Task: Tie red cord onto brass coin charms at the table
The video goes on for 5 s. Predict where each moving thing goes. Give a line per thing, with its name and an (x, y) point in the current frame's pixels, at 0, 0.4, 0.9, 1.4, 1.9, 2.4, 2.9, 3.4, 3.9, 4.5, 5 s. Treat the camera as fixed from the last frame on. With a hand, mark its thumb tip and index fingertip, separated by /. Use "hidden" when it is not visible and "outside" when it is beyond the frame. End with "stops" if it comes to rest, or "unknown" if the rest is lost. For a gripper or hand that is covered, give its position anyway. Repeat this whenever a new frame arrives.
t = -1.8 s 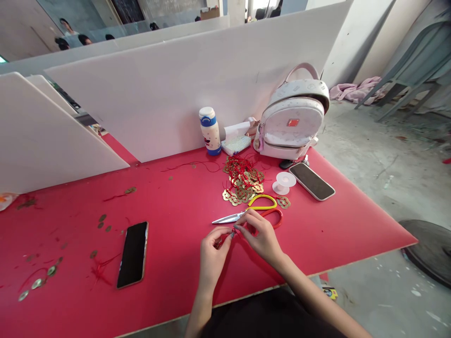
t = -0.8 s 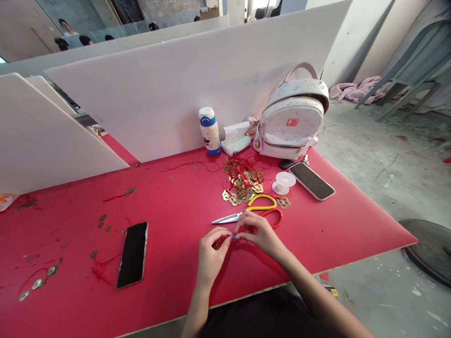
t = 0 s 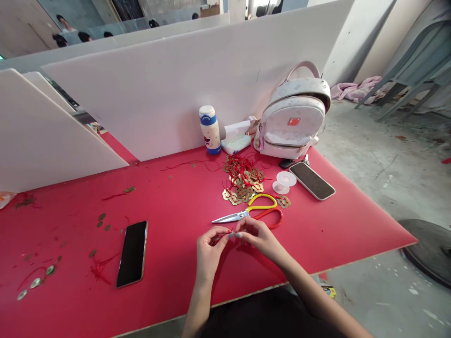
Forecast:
right hand: (235, 232)/(237, 234) (230, 236)/(232, 242) (229, 237)/(230, 238) (228, 245)/(231, 257) (234, 237)/(228, 226) (236, 236)/(233, 236) (242, 228)/(243, 235) (237, 231)/(237, 227) (235, 234)/(232, 239) (233, 230)/(235, 237) (229, 235)/(230, 230)

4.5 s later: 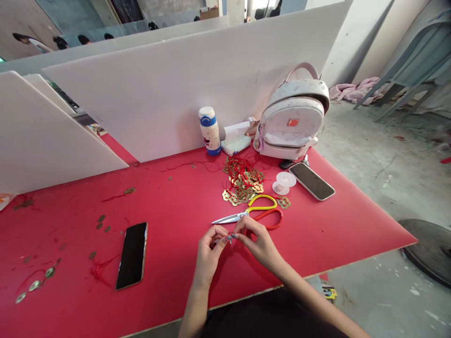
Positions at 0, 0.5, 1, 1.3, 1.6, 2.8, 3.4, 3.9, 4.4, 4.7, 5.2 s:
brass coin charm with red cord: (222, 241) (223, 244) (222, 242) (220, 241) (219, 244) (224, 277) (219, 271) (223, 250) (223, 237) (219, 236) (221, 233)
left hand: (229, 234)/(228, 242) (227, 230)/(229, 235) (228, 238)/(230, 235) (224, 234)/(226, 235) (226, 237)/(228, 238) (240, 270)/(237, 274) (230, 259)/(231, 260) (234, 245)/(235, 248) (226, 230)/(226, 231) (225, 228)/(227, 227) (227, 226)/(229, 224)
right hand: (234, 231)/(235, 237) (230, 236)/(230, 231) (232, 236)/(230, 236) (234, 238)/(231, 240) (233, 241)/(233, 245) (239, 266)/(238, 267) (237, 261)/(237, 266) (235, 233)/(237, 238) (231, 237)/(227, 240) (233, 229)/(230, 233) (236, 222)/(233, 226)

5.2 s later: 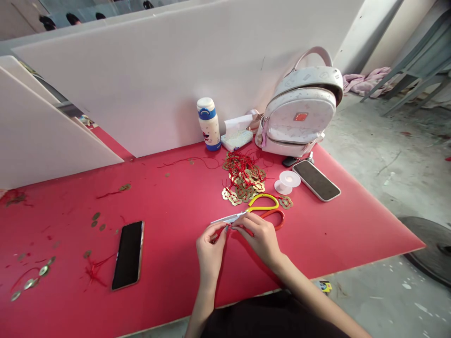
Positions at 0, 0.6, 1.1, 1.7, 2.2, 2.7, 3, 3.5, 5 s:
left hand: (226, 228)/(228, 224) (230, 230)/(233, 227) (227, 231)/(231, 230) (230, 236)/(233, 234) (227, 232)/(228, 231) (228, 235)/(223, 233) (226, 232)/(224, 232) (230, 235)/(228, 234) (233, 234)/(230, 236)
right hand: (235, 224)/(233, 228) (235, 221)/(234, 226) (232, 225)/(231, 227) (232, 227)/(233, 232) (231, 229)/(233, 235) (228, 240)/(232, 248) (234, 234)/(227, 234) (232, 233)/(232, 236) (235, 230)/(235, 234)

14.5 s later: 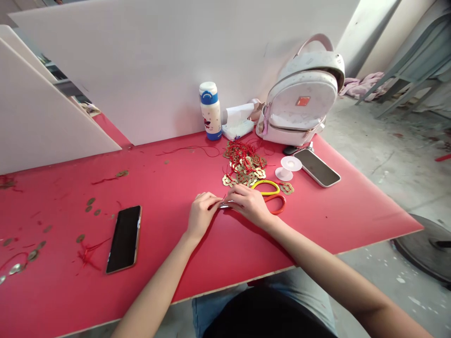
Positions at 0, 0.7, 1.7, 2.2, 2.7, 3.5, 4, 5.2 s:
brass coin charm with red cord: (221, 203) (218, 205) (221, 207) (217, 202) (222, 207) (218, 213) (222, 214) (217, 214)
left hand: (223, 199)/(224, 203) (222, 199)/(222, 203) (226, 203)/(224, 208) (218, 196)/(218, 199) (226, 207)/(225, 211) (223, 200)/(222, 204) (230, 207)/(229, 208) (219, 201)/(220, 199)

